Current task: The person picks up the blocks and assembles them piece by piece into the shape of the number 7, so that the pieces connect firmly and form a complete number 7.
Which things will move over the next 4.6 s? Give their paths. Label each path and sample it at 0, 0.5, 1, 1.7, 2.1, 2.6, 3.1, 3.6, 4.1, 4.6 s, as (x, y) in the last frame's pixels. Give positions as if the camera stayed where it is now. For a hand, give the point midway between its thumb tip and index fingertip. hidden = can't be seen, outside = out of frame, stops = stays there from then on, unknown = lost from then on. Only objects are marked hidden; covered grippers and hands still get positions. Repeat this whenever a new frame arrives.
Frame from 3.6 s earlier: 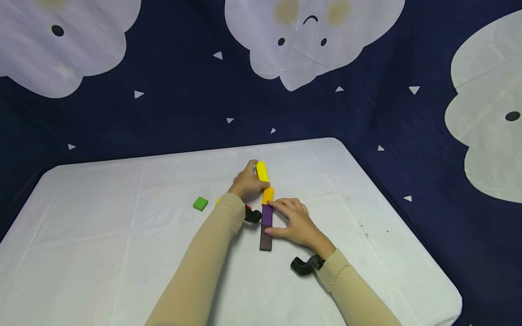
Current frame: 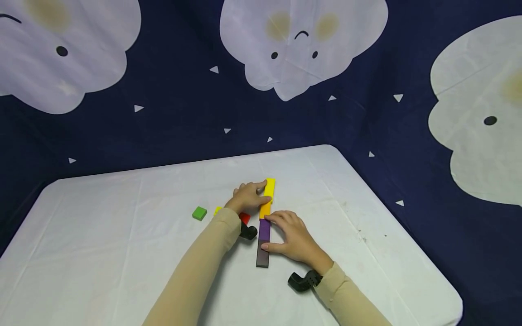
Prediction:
left hand: (270, 189) (269, 191) (271, 192) (269, 194) (268, 195) (267, 196) (266, 196) stops

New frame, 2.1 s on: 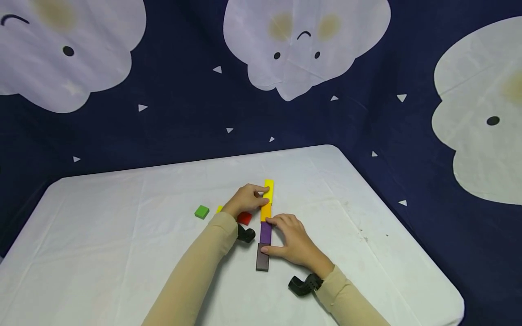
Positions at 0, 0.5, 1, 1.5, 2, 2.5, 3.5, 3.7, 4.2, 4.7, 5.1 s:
left hand: (270, 195) (269, 195) (268, 196) (267, 196) (268, 196) (267, 199) (269, 238) (271, 246) (272, 262) (269, 263) (268, 263)
right hand: (264, 235) (264, 236) (264, 236) (264, 236) (265, 236) (274, 233) (290, 219) (290, 216) (289, 211) (279, 203) (264, 201)

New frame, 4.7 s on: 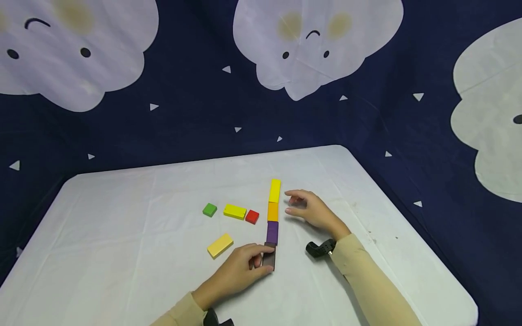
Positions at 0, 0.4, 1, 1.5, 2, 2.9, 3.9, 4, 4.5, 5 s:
small red square block: (252, 216) (252, 216) (252, 216) (251, 217) (251, 217) (262, 184) (271, 175) stops
right hand: (286, 203) (271, 200) (255, 212) (250, 217) (251, 220) (261, 186) (270, 175) (271, 174) (272, 176) (267, 174)

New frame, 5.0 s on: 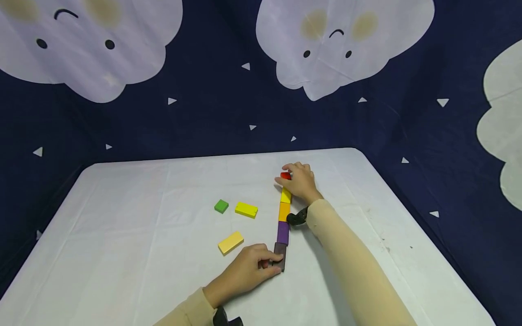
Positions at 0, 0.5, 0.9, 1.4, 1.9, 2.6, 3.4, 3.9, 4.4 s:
lemon yellow rectangular block: (246, 210) (246, 210) (246, 210) (248, 208) (251, 200) (270, 181) stops
right hand: (280, 174) (256, 193) (246, 210) (247, 210) (251, 202) (269, 180) (274, 178) (270, 181) (271, 183)

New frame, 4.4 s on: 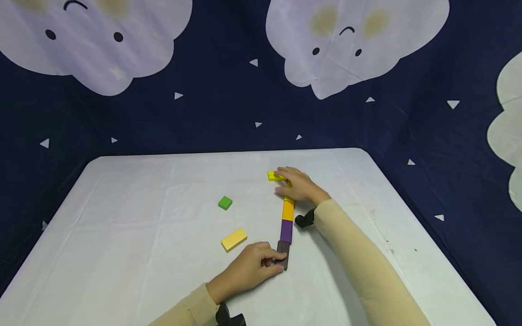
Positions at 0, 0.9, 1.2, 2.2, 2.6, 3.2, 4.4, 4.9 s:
pale yellow rectangular block: (234, 239) (234, 239) (234, 239) (234, 239) (235, 238) (237, 234) (258, 183) (258, 178)
left hand: (286, 264) (286, 264) (286, 264) (248, 241) (239, 242) (241, 237) (260, 183) (259, 178)

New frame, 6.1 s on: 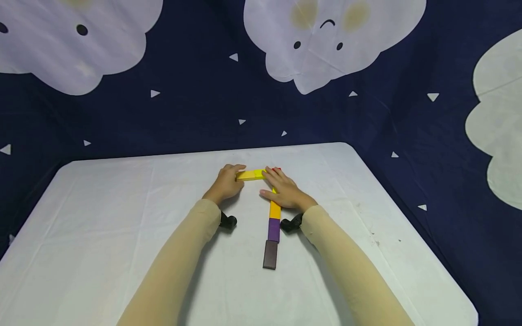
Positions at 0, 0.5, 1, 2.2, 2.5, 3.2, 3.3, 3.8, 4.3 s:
small green square block: (211, 205) (211, 205) (211, 205) (212, 204) (213, 197) (224, 175) (226, 175) (230, 177) (231, 177)
left hand: (245, 174) (230, 172) (220, 188) (215, 204) (216, 197) (226, 175) (228, 175) (232, 175) (233, 176)

